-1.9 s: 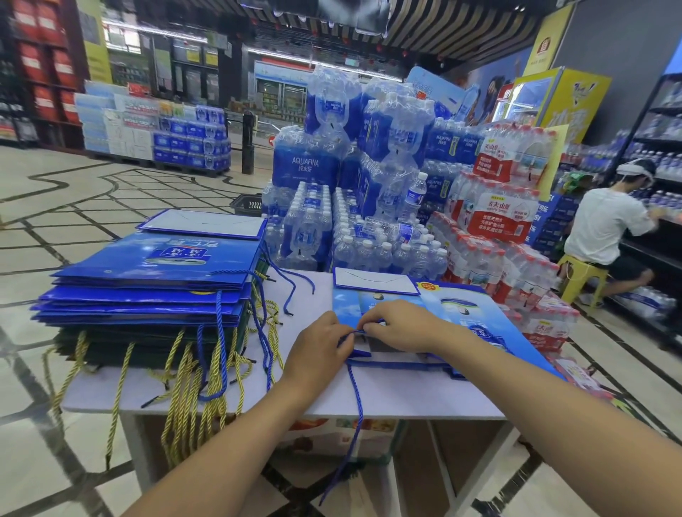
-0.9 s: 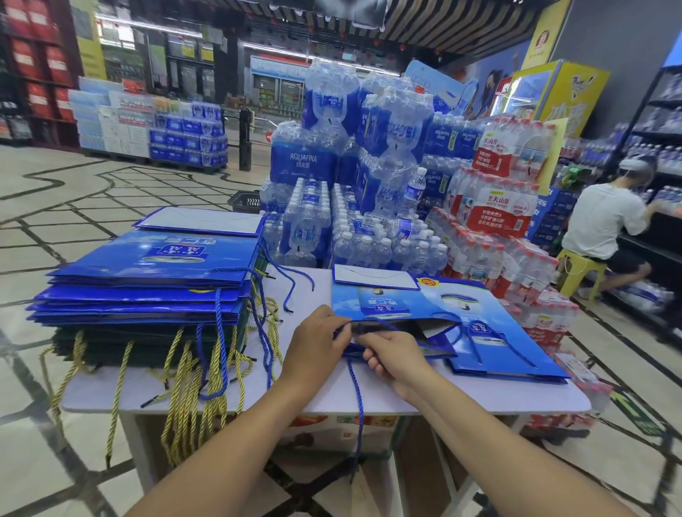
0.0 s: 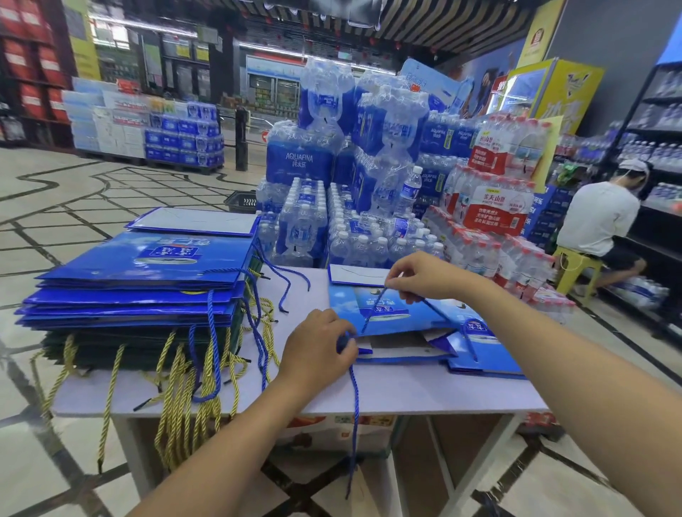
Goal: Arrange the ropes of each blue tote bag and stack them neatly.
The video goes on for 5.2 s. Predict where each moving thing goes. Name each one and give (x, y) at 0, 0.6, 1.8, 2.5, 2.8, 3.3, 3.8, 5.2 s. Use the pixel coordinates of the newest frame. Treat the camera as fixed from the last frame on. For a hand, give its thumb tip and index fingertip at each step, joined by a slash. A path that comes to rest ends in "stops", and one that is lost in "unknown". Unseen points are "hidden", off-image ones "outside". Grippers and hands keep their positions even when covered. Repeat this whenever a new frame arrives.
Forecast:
blue tote bag with rope handles: (378, 303) (378, 307) (357, 305) (363, 288) (395, 281) (378, 311) (375, 314) (369, 310)
left hand: (354, 337)/(353, 329) (367, 350)/(387, 333) (366, 347)/(357, 337) (373, 325)/(370, 303) (380, 230)/(402, 254) (366, 357)/(365, 333) (360, 364)/(364, 338) (355, 359)/(354, 329)
right hand: (388, 282)/(391, 289) (425, 309)/(430, 321) (400, 301)/(412, 299) (410, 295)/(411, 296) (394, 245)/(382, 250) (388, 327)/(372, 328) (423, 377)/(421, 379) (369, 346)/(365, 344)

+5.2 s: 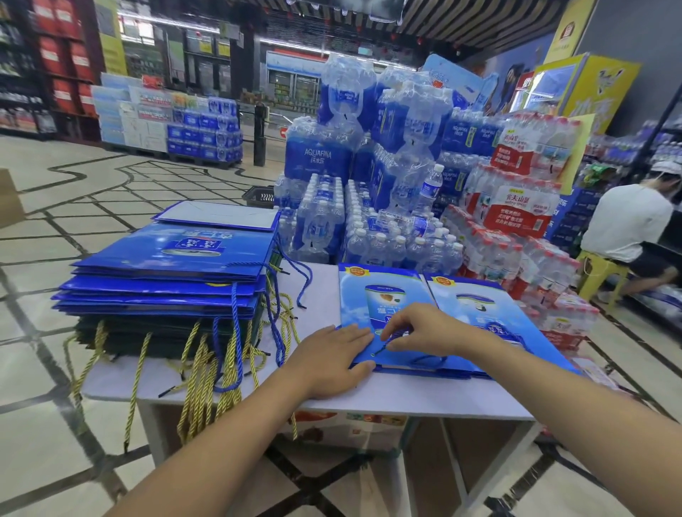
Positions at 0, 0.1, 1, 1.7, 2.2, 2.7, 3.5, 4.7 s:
left hand: (372, 358)/(372, 328) (372, 358)/(372, 328) (372, 356)/(376, 332) (369, 348)/(376, 333) (363, 335)/(369, 328) (361, 334)/(368, 323) (363, 338)/(369, 329) (360, 350)/(388, 341)
right hand: (387, 345)/(383, 343) (385, 346)/(382, 346) (381, 343)/(378, 340) (374, 345)/(367, 351) (385, 310)/(381, 315) (365, 345)/(364, 350) (398, 320)/(405, 327) (384, 255)/(394, 267)

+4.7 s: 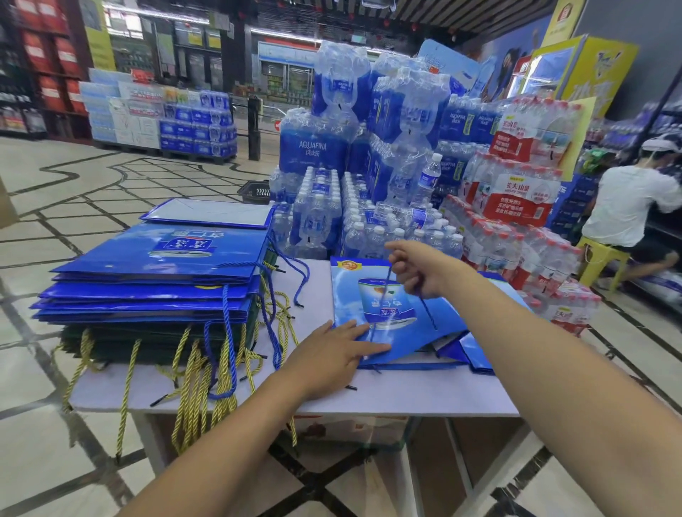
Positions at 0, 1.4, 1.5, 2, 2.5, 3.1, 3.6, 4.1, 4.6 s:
blue tote bag with rope handles: (387, 304) (384, 300) (386, 297) (386, 299) (389, 301) (391, 294) (407, 246) (475, 179) (541, 255)
left hand: (360, 348)/(389, 339) (372, 344)/(370, 312) (376, 328)/(375, 299) (361, 293)/(350, 275) (364, 316)/(351, 293) (345, 303)/(338, 266) (369, 225)/(404, 216) (378, 180)/(362, 118) (456, 281)/(464, 283)
right hand: (383, 249)/(393, 261) (379, 332)/(389, 307) (381, 329)/(390, 306) (378, 332)/(388, 308) (378, 331)/(389, 307) (389, 312)/(395, 300) (441, 205)/(413, 169) (500, 174)/(509, 157) (534, 260)/(557, 245)

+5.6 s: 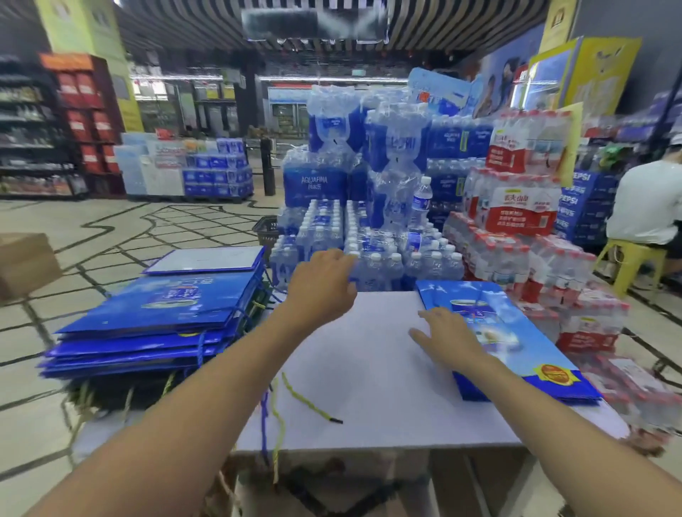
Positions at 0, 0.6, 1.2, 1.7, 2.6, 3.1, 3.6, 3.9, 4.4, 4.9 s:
blue tote bag with rope handles: (179, 291) (183, 291) (298, 282) (370, 347) (351, 339) (354, 341) (353, 338) (352, 337) stops
left hand: (349, 280)/(351, 265) (254, 306)/(223, 292) (338, 276)/(329, 272) (345, 374)/(350, 352) (348, 388)/(346, 357) (347, 391)/(344, 357) (342, 392)/(341, 369) (333, 393)/(331, 383) stops
right hand: (411, 330)/(421, 314) (363, 353)/(373, 336) (360, 270)/(356, 267) (420, 329)/(425, 333) (382, 326)/(382, 330) (409, 347)/(429, 359) (375, 367)/(378, 366) (374, 351)/(371, 354) (347, 369)/(344, 373) (337, 373)/(333, 377)

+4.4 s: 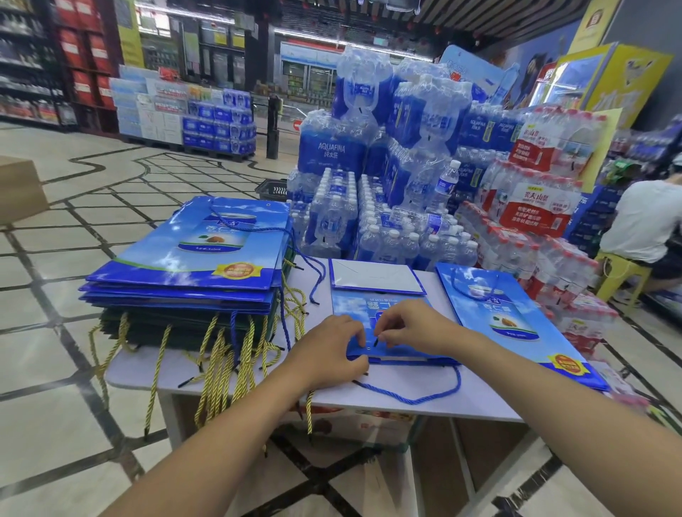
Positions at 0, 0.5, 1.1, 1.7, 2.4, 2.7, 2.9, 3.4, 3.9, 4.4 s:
left hand: (365, 357)/(364, 348) (365, 355)/(363, 348) (358, 337)/(356, 338) (359, 330)/(355, 329) (358, 328)/(354, 328) (360, 332)/(357, 331) (362, 335)/(358, 333) (377, 354)/(390, 338) (372, 355)/(387, 339) (370, 342)/(382, 329)
right hand: (381, 336)/(379, 340) (371, 339)/(365, 341) (380, 323)/(363, 317) (368, 333)/(362, 337) (382, 316)/(385, 330) (386, 316)/(389, 319) (388, 287)/(392, 293) (362, 273)/(383, 292) (361, 279)/(384, 299) (420, 316)/(435, 308)

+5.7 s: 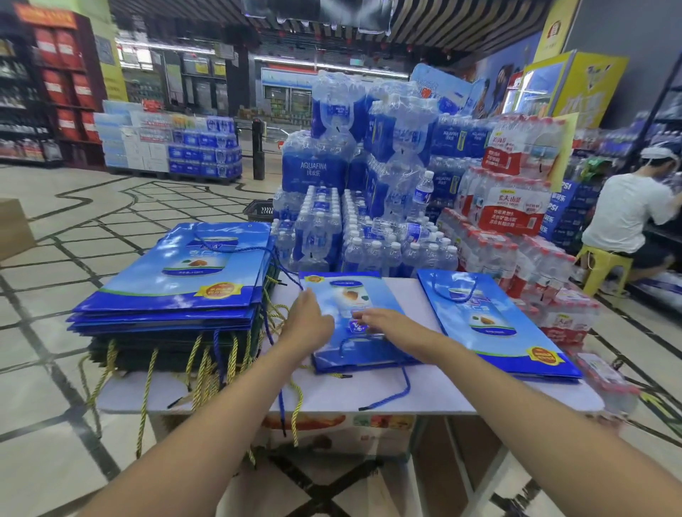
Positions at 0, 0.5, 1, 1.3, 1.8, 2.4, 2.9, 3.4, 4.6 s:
left hand: (327, 316)/(323, 299) (363, 358)/(351, 334) (357, 355)/(370, 337) (356, 354)/(362, 335) (354, 350)/(360, 336) (350, 342)/(358, 337) (346, 337)/(354, 343) (345, 338)/(351, 342) (357, 335)/(349, 318)
right hand: (363, 318)/(351, 317) (374, 411)/(371, 403) (437, 259)/(431, 255) (405, 331)/(402, 335) (407, 335)/(405, 344) (399, 328)/(385, 317) (409, 322)/(417, 343) (395, 345)/(388, 355) (376, 364)/(381, 341)

